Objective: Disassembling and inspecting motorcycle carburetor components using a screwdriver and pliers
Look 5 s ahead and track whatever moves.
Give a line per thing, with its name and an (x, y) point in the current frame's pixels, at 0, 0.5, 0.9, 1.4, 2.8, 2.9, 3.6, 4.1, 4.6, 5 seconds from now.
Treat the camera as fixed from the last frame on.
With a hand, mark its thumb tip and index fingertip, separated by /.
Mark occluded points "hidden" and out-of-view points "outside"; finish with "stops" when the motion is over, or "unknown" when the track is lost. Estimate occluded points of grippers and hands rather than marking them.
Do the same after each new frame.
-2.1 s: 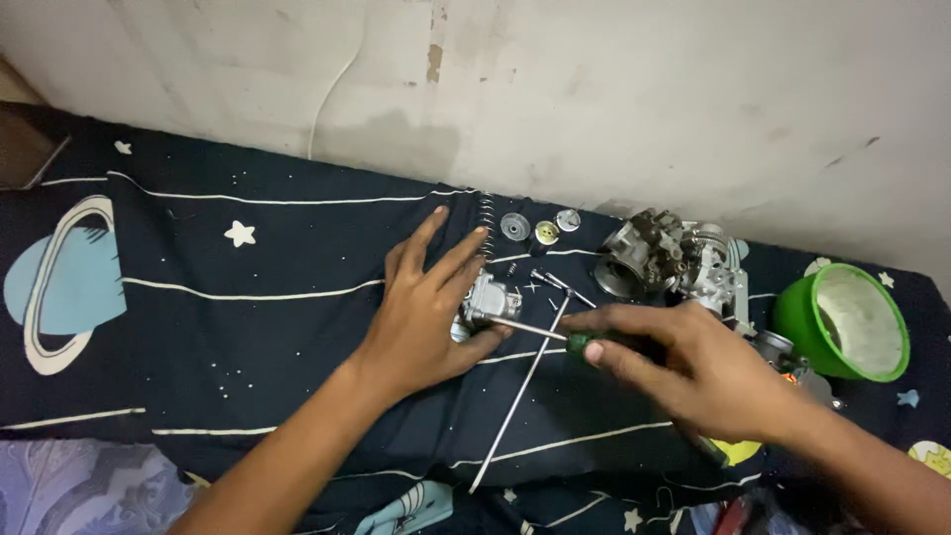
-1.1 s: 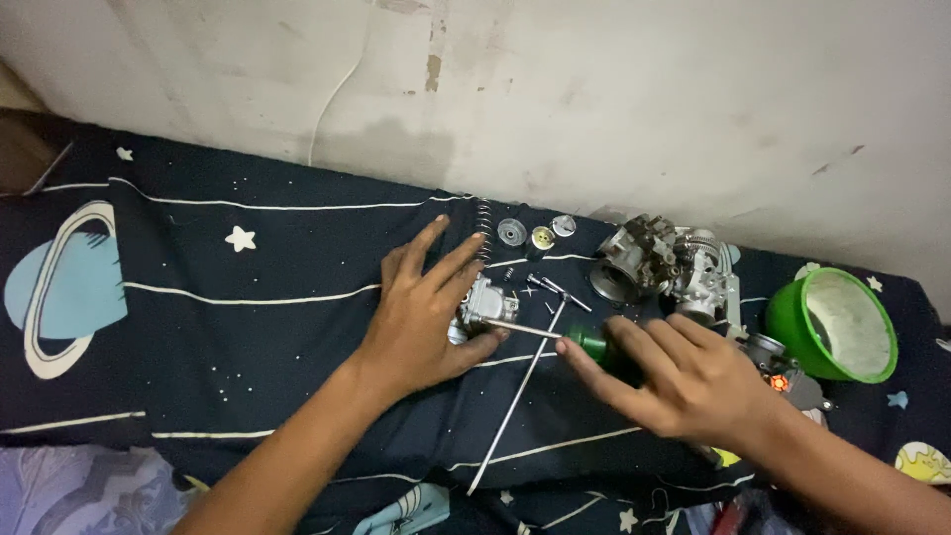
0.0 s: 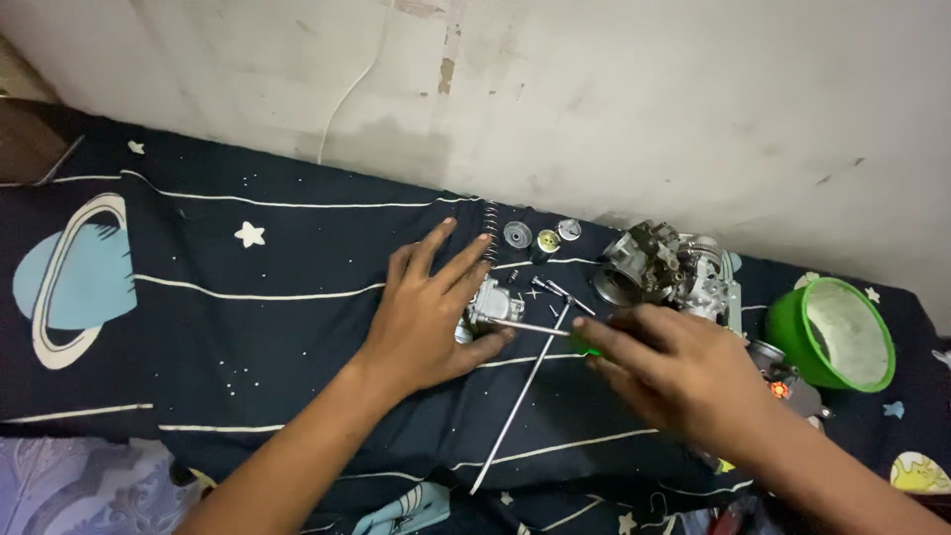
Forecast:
green-handled screwdriver: (588, 342) (584, 338) (584, 347) (585, 349) (582, 349) (578, 349) (582, 333) (576, 327) (651, 365) (685, 421)
small silver carburetor: (487, 306) (487, 306) (488, 307) (487, 306) (487, 307) (488, 307) (487, 305) (486, 306) (488, 306) (462, 305)
left hand: (514, 336)/(488, 267) (509, 338)/(491, 266) (508, 341)/(492, 269) (511, 334)/(487, 267) (510, 334)/(492, 267) (509, 340)/(494, 266) (511, 335)/(491, 264) (511, 338)/(492, 264) (516, 346)/(498, 258) (587, 380)/(586, 335)
right hand: (594, 365)/(579, 326) (591, 370)/(560, 331) (585, 346)/(554, 337) (603, 385)/(578, 321) (590, 341)/(562, 340) (589, 345)/(563, 344) (623, 359)/(566, 342) (585, 369)/(556, 331) (609, 382)/(590, 332) (617, 417)/(624, 381)

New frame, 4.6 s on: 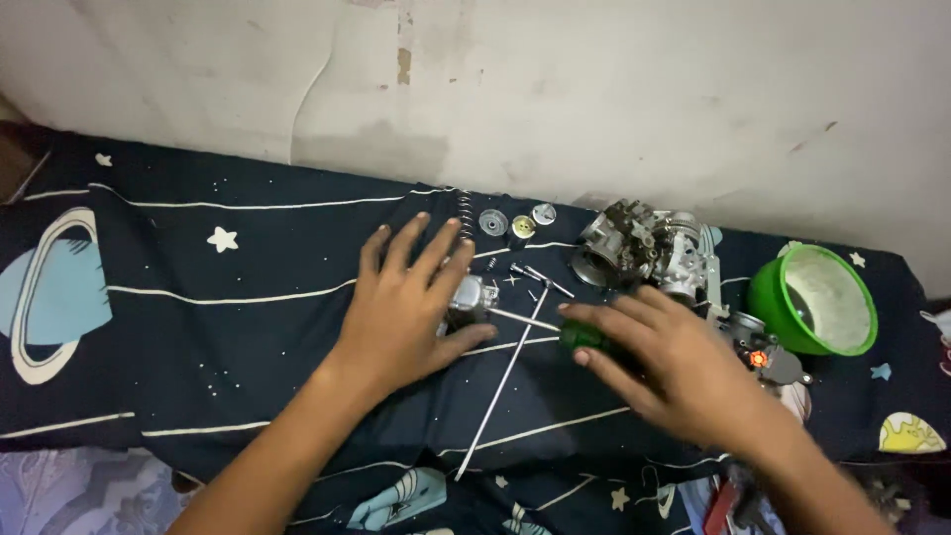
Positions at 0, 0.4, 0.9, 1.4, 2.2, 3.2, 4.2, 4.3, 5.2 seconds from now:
green-handled screwdriver: (580, 336) (608, 383) (622, 383) (605, 355) hidden (575, 336) stops
small silver carburetor: (465, 296) (440, 296) (440, 296) (440, 296) (441, 287) (455, 300) (439, 336) (443, 335) (473, 287)
left hand: (492, 333)/(468, 247) (563, 363)/(560, 318) (569, 381)/(571, 339) (558, 373)/(558, 333) (514, 347)/(511, 287) (452, 344)/(457, 268) (431, 400)/(432, 299) (432, 397)/(441, 300) (469, 339)/(485, 259)
right hand: (579, 362)/(559, 314) (596, 397)/(602, 362) (601, 389)/(622, 360) (580, 378)/(599, 345) (531, 302)/(544, 289) (513, 294)/(511, 304) (443, 394)/(456, 314) (446, 392)/(460, 312) (500, 328)/(498, 260)

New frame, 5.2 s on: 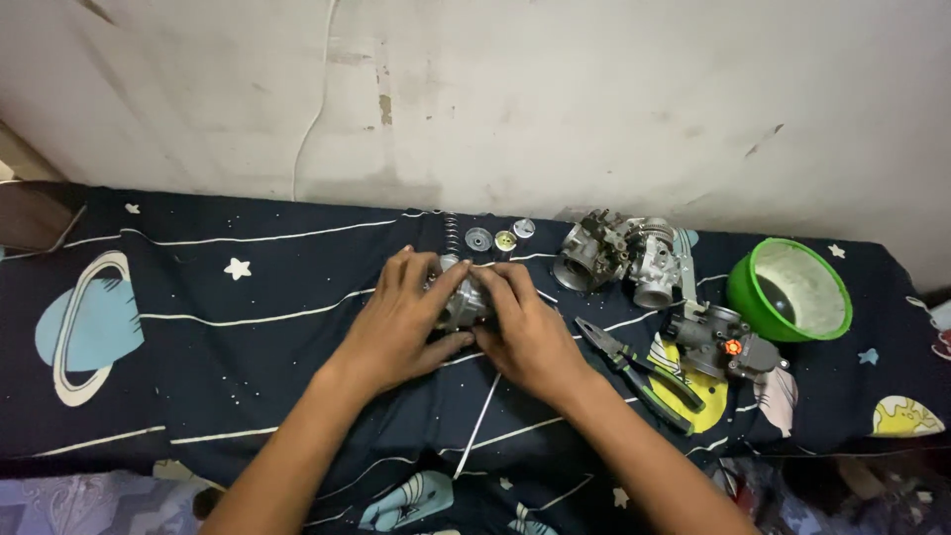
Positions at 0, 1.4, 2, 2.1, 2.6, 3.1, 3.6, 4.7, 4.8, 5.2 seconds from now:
small silver carburetor: (459, 299) (447, 303) (445, 304) (445, 305) (447, 305) (443, 302) (439, 301) (438, 298) (441, 300) (447, 307)
left hand: (457, 346)/(465, 271) (450, 333)/(445, 262) (450, 329)/(441, 261) (449, 328)/(442, 261) (451, 329)/(441, 266) (446, 334)/(439, 263) (442, 328)/(436, 260) (444, 329)/(428, 258) (450, 326)/(433, 262) (461, 328)/(442, 267)
right hand: (483, 333)/(475, 271) (493, 311)/(490, 302) (480, 376)/(488, 362) (485, 381)/(487, 368) (498, 388)/(490, 373) (484, 343)/(484, 332) (444, 320)/(449, 313) (446, 332)/(443, 313) (451, 341)/(449, 316) (521, 381)/(540, 353)

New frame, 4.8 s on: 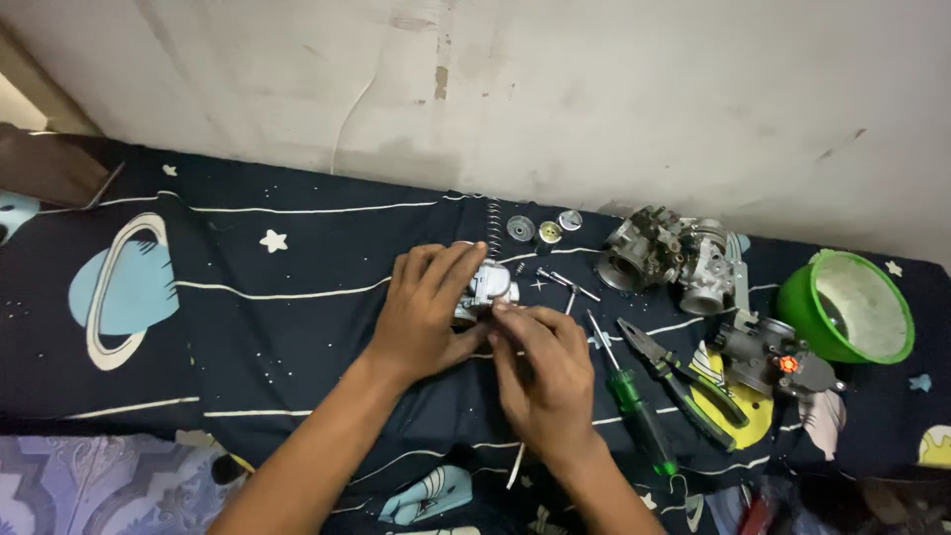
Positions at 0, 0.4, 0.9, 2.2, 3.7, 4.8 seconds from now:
green-handled screwdriver: (623, 388) (623, 388) (633, 388) (596, 350) (560, 327) (559, 332)
small silver carburetor: (486, 288) (492, 296) (496, 299) (493, 299) (469, 278) (468, 280)
left hand: (492, 316)/(482, 248) (504, 319)/(492, 254) (506, 323)/(495, 257) (499, 326)/(498, 259) (470, 310)/(475, 242) (471, 313)/(475, 236)
right hand: (498, 334)/(501, 309) (567, 381)/(588, 353) (618, 411)/(643, 364) (598, 381)/(593, 339) (570, 350)/(579, 325) (571, 358)/(585, 324)

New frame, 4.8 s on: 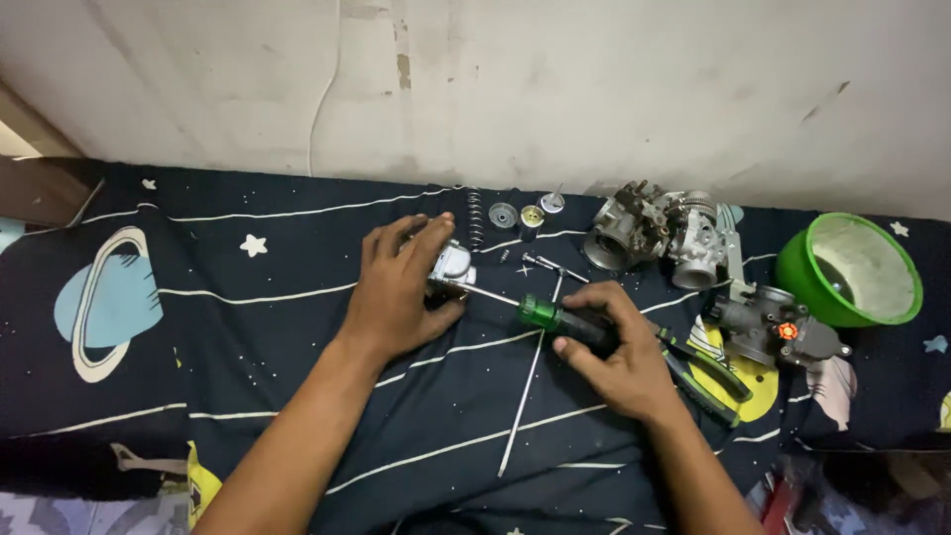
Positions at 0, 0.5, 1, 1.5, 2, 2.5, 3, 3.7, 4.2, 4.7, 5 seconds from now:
right hand: (559, 341)/(571, 305) (571, 322)/(569, 293) (560, 348)/(577, 298) (571, 329)/(574, 299) (577, 316)/(587, 292) (575, 313)/(585, 295) (594, 299)/(580, 293) (568, 329)/(581, 294) (578, 312)/(584, 286) (568, 330)/(591, 290) (565, 323)/(586, 295)

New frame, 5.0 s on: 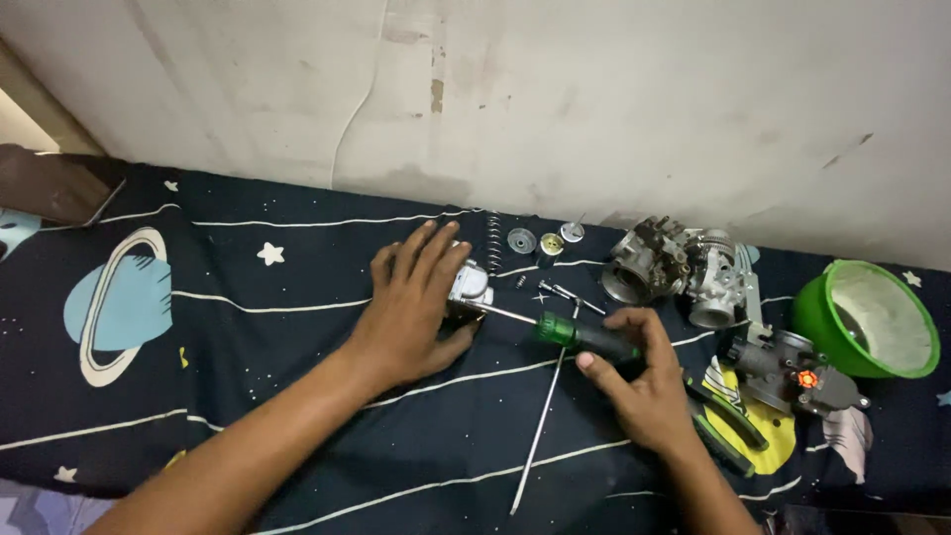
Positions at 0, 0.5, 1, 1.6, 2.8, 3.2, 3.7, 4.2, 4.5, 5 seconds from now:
left hand: (472, 327)/(468, 250) (456, 332)/(471, 250) (461, 322)/(471, 249) (455, 330)/(469, 247) (454, 320)/(469, 250) stops
right hand: (586, 355)/(607, 327) (586, 357)/(599, 332) (588, 366)/(590, 329) (598, 359)/(595, 327) (593, 365)/(592, 331) (587, 367)/(587, 335) (606, 357)/(601, 325) (583, 379)/(603, 342) (586, 371)/(601, 332) (613, 357)/(605, 329)

